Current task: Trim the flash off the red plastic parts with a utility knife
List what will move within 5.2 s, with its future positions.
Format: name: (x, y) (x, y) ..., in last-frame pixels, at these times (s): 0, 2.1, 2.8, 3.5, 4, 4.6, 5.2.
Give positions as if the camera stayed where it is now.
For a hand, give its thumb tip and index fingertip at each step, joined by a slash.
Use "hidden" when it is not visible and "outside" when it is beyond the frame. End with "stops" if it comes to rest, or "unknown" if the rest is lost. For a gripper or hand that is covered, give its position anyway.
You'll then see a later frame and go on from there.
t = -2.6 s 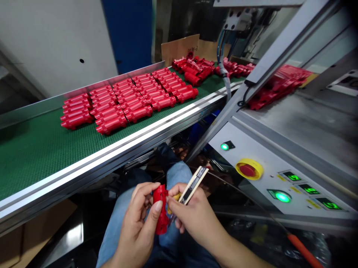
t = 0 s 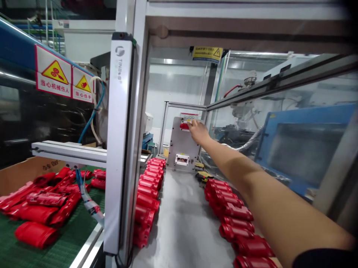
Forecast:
right hand: (187, 132)/(189, 125) (159, 202)/(168, 199) outside unknown

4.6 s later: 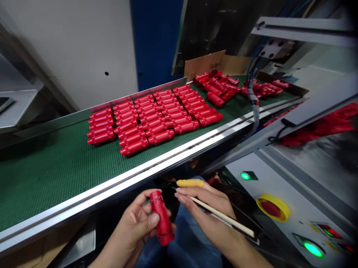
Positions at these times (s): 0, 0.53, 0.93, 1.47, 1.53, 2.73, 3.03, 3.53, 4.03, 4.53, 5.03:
cream utility knife: (215, 214) (206, 237) (201, 243) (218, 228) (217, 230) (218, 245) (212, 247) (210, 248) (206, 248) (208, 249) (208, 250)
red plastic cylindrical part: (161, 217) (164, 214) (164, 215) (169, 232) (167, 231) (171, 218) (168, 220) (168, 222) stops
left hand: (164, 213)/(162, 194) (169, 213)/(155, 198) (169, 214)/(155, 200) (168, 208)/(178, 217) (167, 207)/(179, 220) (161, 216)/(162, 206) (163, 219)/(164, 210) (164, 221)/(164, 211) (164, 221)/(164, 212) (166, 222)/(165, 213) (165, 224)/(165, 215)
right hand: (182, 197)/(176, 194) (183, 221)/(175, 210) (182, 225)/(174, 214) (183, 220)/(178, 208) (181, 219)/(176, 208) (190, 230)/(185, 219) (184, 232)/(178, 223) (184, 232)/(178, 225) (183, 231)/(179, 226) (185, 233)/(181, 226) (184, 235)/(181, 227)

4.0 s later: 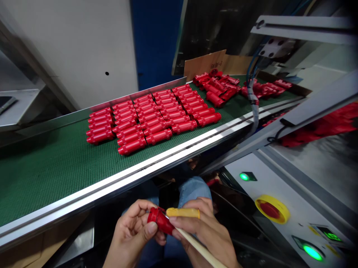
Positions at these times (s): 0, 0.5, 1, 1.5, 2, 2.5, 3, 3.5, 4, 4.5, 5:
cream utility knife: (199, 247) (200, 248) (201, 249) (196, 248) (223, 238) (226, 220) (242, 225) (222, 246) (215, 248) (225, 230) (220, 214)
red plastic cylindrical part: (161, 221) (163, 222) (162, 222) (161, 223) (168, 225) (170, 230) (168, 226) (167, 228) (167, 228) (171, 230) (161, 217)
left hand: (158, 220)/(159, 211) (160, 221)/(161, 212) (159, 223)/(160, 214) (161, 222)/(159, 215) (156, 216)/(156, 214) (154, 220)/(158, 213) (151, 218)/(156, 209) (156, 228)/(157, 211) (157, 229)/(158, 212) (156, 224)/(159, 212) (151, 226)/(148, 205)
right hand: (177, 230)/(173, 225) (179, 233)/(174, 225) (178, 234)/(174, 226) (177, 239)/(173, 228) (187, 223)/(183, 215) (213, 215)/(203, 212) (221, 218)/(209, 217) (186, 237)/(180, 223) (183, 241)/(179, 227) (191, 222)/(183, 216) (190, 208)/(187, 217)

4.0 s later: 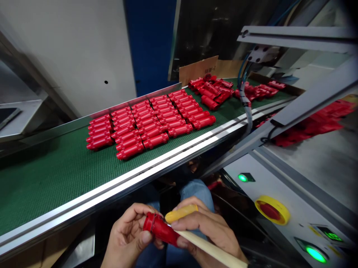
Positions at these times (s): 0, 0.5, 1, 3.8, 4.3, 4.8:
cream utility knife: (208, 248) (218, 230) (216, 215) hidden hidden (240, 219)
red plastic cylindrical part: (162, 230) (167, 232) (158, 220) hidden hidden hidden
red plastic cylindrical part: (209, 103) (209, 103) (209, 103) (209, 103) (209, 84) (181, 212)
left hand: (153, 231)/(155, 214) (151, 227)/(156, 215) (147, 228)/(145, 208) (171, 103)/(172, 101) (219, 91)/(218, 87) (184, 226)/(182, 215)
right hand: (178, 243)/(173, 229) (185, 223)/(178, 218) (186, 210)/(185, 219) unknown

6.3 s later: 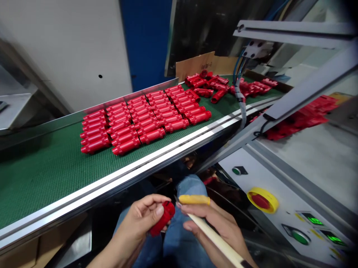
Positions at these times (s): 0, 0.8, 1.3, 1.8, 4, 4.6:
cream utility knife: (215, 240) (213, 238) (202, 239) hidden (241, 230) (215, 243)
red plastic cylindrical part: (162, 218) (161, 230) (163, 217) (164, 211) (161, 217) (158, 232)
left hand: (167, 205)/(171, 202) (160, 205)/(171, 229) (161, 210)/(166, 206) (165, 216)/(160, 204) (158, 204)/(167, 204) (159, 201)/(166, 222)
right hand: (185, 223)/(184, 209) (181, 233)/(179, 223) (181, 229)/(179, 221) unknown

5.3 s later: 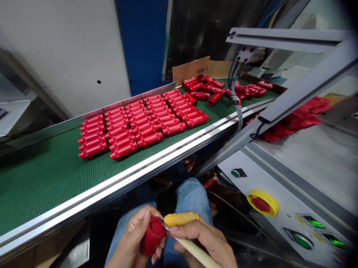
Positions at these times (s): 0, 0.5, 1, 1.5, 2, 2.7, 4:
cream utility knife: (195, 251) (210, 248) (227, 245) (187, 222) (194, 218) (223, 246) (199, 219)
red plastic cylindrical part: (154, 234) (153, 238) (157, 217) stops
left hand: (150, 207)/(162, 222) (154, 205)/(166, 223) (154, 203)/(165, 202) (158, 217)/(168, 209) (156, 217)/(165, 210) (156, 213)/(162, 206) (161, 231)/(154, 211)

